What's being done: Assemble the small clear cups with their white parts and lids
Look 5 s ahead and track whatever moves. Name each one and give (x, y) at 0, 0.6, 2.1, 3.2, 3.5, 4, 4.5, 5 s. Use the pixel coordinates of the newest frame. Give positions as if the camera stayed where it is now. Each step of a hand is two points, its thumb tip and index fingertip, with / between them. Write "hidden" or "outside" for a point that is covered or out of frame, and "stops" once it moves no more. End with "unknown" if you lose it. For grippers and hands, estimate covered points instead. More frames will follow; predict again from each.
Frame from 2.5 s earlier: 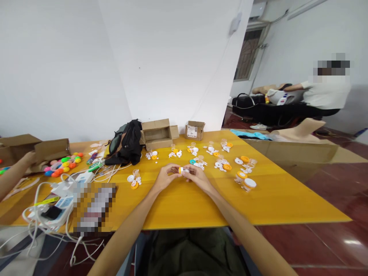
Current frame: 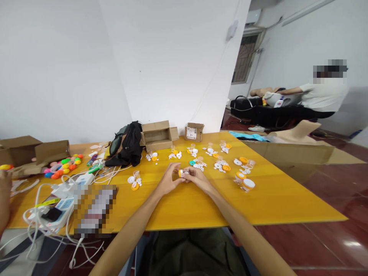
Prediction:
clear cup with orange and white lid: (183, 173) (181, 175) (262, 181) hidden hidden (263, 184) stops
left hand: (184, 179)/(183, 166) (185, 177)/(184, 173) (185, 183)/(187, 180) (185, 183)/(187, 184) (178, 182)/(179, 179) (148, 175)/(141, 168) (154, 176)/(157, 174) (171, 180)/(174, 178)
right hand: (180, 175)/(181, 174) (180, 174)/(183, 179) (254, 181)/(251, 175) (240, 178)/(239, 170) (231, 182)/(230, 167) (210, 191)/(206, 175) (207, 195)/(202, 180) (184, 185)/(179, 178)

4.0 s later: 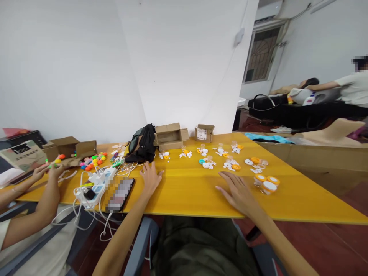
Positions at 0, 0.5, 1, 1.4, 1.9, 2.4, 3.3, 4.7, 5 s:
left hand: (161, 171)/(155, 165) (166, 172)/(169, 171) (181, 176)/(185, 175) (179, 176)/(181, 169) (180, 173)/(181, 168) (176, 170)/(176, 170) (174, 177)/(173, 177) (175, 176)/(174, 176) (178, 176)/(178, 177)
right hand: (218, 187)/(214, 173) (216, 190)/(211, 177) (193, 181)/(189, 175) (185, 173)/(180, 172) (183, 172)/(179, 170) (179, 171)/(176, 169) (177, 177)/(174, 180) (187, 173)/(183, 175) (190, 175)/(187, 178)

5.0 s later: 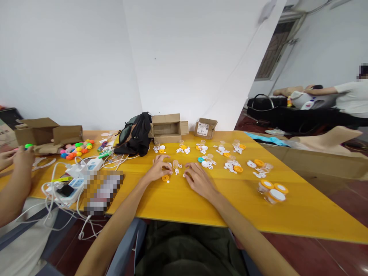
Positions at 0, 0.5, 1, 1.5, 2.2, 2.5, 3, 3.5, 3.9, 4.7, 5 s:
orange lid: (166, 177) (166, 177) (165, 175) (166, 174) (166, 173) (167, 172) (168, 172) (172, 171) (184, 166) (190, 169) (192, 168)
left hand: (172, 173)/(172, 174) (167, 175)/(167, 169) (167, 177)/(167, 170) (166, 178)/(165, 173) (166, 179)/(166, 173) (167, 176)/(167, 172) (168, 177)/(168, 172) (172, 175)/(173, 171) (172, 181)/(175, 166) (180, 172)/(182, 172) (185, 174)/(185, 176)
right hand: (186, 173)/(183, 176) (179, 172)/(176, 172) (173, 176)/(168, 176) (178, 173)/(174, 175) (176, 171)/(172, 174) (176, 170)/(173, 172) (177, 169)/(175, 172) (176, 168)/(175, 171) (184, 164)/(185, 166) (189, 166)/(188, 168) (191, 167)/(190, 168)

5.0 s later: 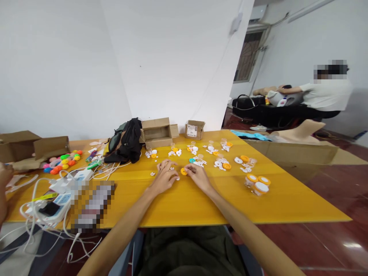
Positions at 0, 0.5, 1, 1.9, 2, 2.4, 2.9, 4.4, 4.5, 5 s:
orange lid: (184, 171) (184, 176) (182, 178) (182, 180) (182, 180) (181, 181) (181, 181) hidden hidden hidden
left hand: (178, 177)/(179, 179) (176, 177)/(178, 176) (181, 182)/(181, 178) (178, 183)/(182, 179) (175, 182)/(181, 177) (158, 172)/(165, 168) (152, 169)/(157, 167) (165, 183)/(165, 186) stops
right hand: (183, 170)/(182, 171) (184, 173)/(183, 175) (182, 176)/(180, 179) (182, 177)/(180, 180) (182, 176)/(180, 179) (181, 179)/(179, 184) (180, 179)/(178, 184) (170, 176)/(168, 177) stops

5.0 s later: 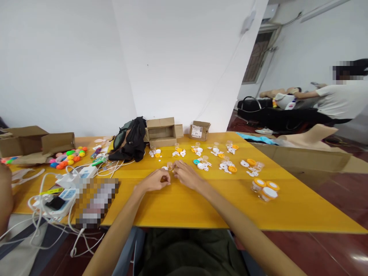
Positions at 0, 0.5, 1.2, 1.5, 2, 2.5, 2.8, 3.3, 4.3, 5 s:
small white plastic part: (176, 170) (176, 170) (176, 170) (176, 170) (181, 179) stops
left hand: (168, 184)/(168, 185) (169, 182)/(171, 185) (169, 181)/(170, 183) (173, 181)/(174, 183) (180, 179)/(181, 182) (180, 180)/(183, 183) (179, 180)/(185, 184) (179, 180)/(185, 183) (181, 185)/(185, 180) (182, 184)/(185, 180)
right hand: (175, 175)/(171, 176) (175, 177)/(173, 178) (177, 174)/(175, 177) (187, 173)/(185, 176) (185, 181)/(182, 179) (182, 183)/(182, 182) (182, 183)/(182, 183) (183, 182)/(182, 183) (189, 177)/(184, 180) (189, 177)/(185, 180)

